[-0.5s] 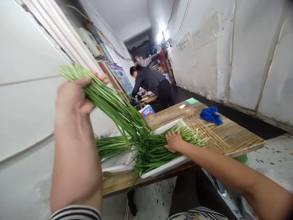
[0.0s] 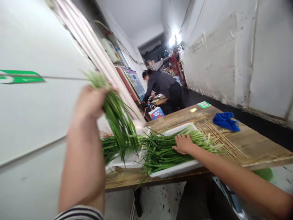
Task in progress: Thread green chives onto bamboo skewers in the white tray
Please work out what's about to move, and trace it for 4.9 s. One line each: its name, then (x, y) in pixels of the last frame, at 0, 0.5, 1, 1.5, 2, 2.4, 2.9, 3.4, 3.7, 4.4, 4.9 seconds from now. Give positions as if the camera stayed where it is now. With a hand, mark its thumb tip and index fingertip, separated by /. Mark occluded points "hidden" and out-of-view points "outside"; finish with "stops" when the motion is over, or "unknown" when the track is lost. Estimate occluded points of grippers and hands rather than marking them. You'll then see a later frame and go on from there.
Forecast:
bunch of green chives: (142, 123) (155, 141) (137, 126) (97, 101) (151, 158) (165, 159) (165, 161) (179, 156) (178, 156) (180, 158) (184, 159)
bamboo skewer: hidden (124, 118) (63, 119) (1, 86) (200, 174) (217, 187) (214, 183) (213, 176) (211, 174) (214, 181) (219, 187)
right hand: (172, 146)/(175, 138) (166, 128)/(167, 129) (169, 141)/(172, 135) (168, 161)/(166, 150) (181, 134)/(176, 142) (198, 152)/(199, 154) (199, 152)/(202, 162) (199, 153)/(201, 159) (200, 155)/(197, 155) (202, 158)/(202, 163) (201, 155)/(203, 155)

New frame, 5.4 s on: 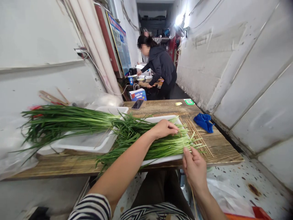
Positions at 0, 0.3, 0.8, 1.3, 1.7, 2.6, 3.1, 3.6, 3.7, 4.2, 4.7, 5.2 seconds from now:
left hand: (178, 132)/(180, 131) (177, 132)/(179, 131) (178, 132)/(179, 131) (179, 137)/(180, 135) (180, 135)/(182, 137) (172, 130)/(173, 130) (150, 97)/(152, 94) (160, 107)/(160, 105) (166, 119)/(166, 122) (167, 135)/(170, 133) (172, 128)/(175, 125) (176, 132)/(175, 133)

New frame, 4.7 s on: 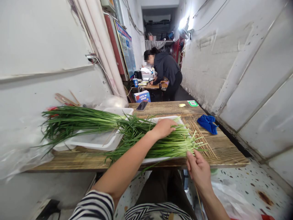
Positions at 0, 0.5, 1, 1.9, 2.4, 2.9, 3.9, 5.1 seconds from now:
left hand: (175, 129)/(177, 125) (178, 132)/(178, 134) (175, 134)/(175, 133) (180, 133)/(184, 133) (180, 132)/(183, 133) (179, 133)/(184, 132) (182, 134)/(184, 135) (175, 138)/(175, 137)

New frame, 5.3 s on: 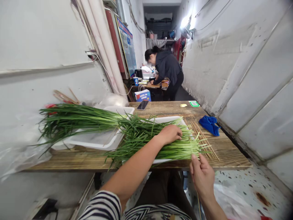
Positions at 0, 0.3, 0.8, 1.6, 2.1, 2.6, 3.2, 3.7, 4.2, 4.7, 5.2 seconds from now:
left hand: (181, 139)/(181, 138) (181, 138)/(181, 139) (178, 132)/(179, 130) (182, 130)/(185, 129) (185, 132)/(188, 132) (185, 133)/(186, 136) (186, 134)/(187, 138) (185, 135)/(186, 137) (180, 133)/(181, 132) (184, 133)/(186, 132) (187, 135)/(186, 134)

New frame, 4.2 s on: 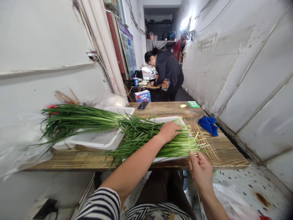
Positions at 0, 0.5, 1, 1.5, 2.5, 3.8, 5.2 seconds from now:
left hand: (180, 132)/(181, 132) (183, 133)/(185, 132) (186, 135)/(186, 134) (186, 135)/(186, 134) (185, 133)/(187, 136) (185, 136)/(186, 138) (185, 134)/(186, 135)

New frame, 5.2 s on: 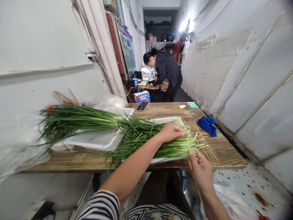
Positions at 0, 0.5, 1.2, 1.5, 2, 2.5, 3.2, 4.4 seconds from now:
left hand: (184, 135)/(185, 135) (184, 135)/(185, 134) (184, 135)/(185, 136) (184, 135)/(185, 136) (185, 140)/(186, 140) (178, 134)/(179, 133) (181, 131)/(183, 131) (184, 135)/(185, 133)

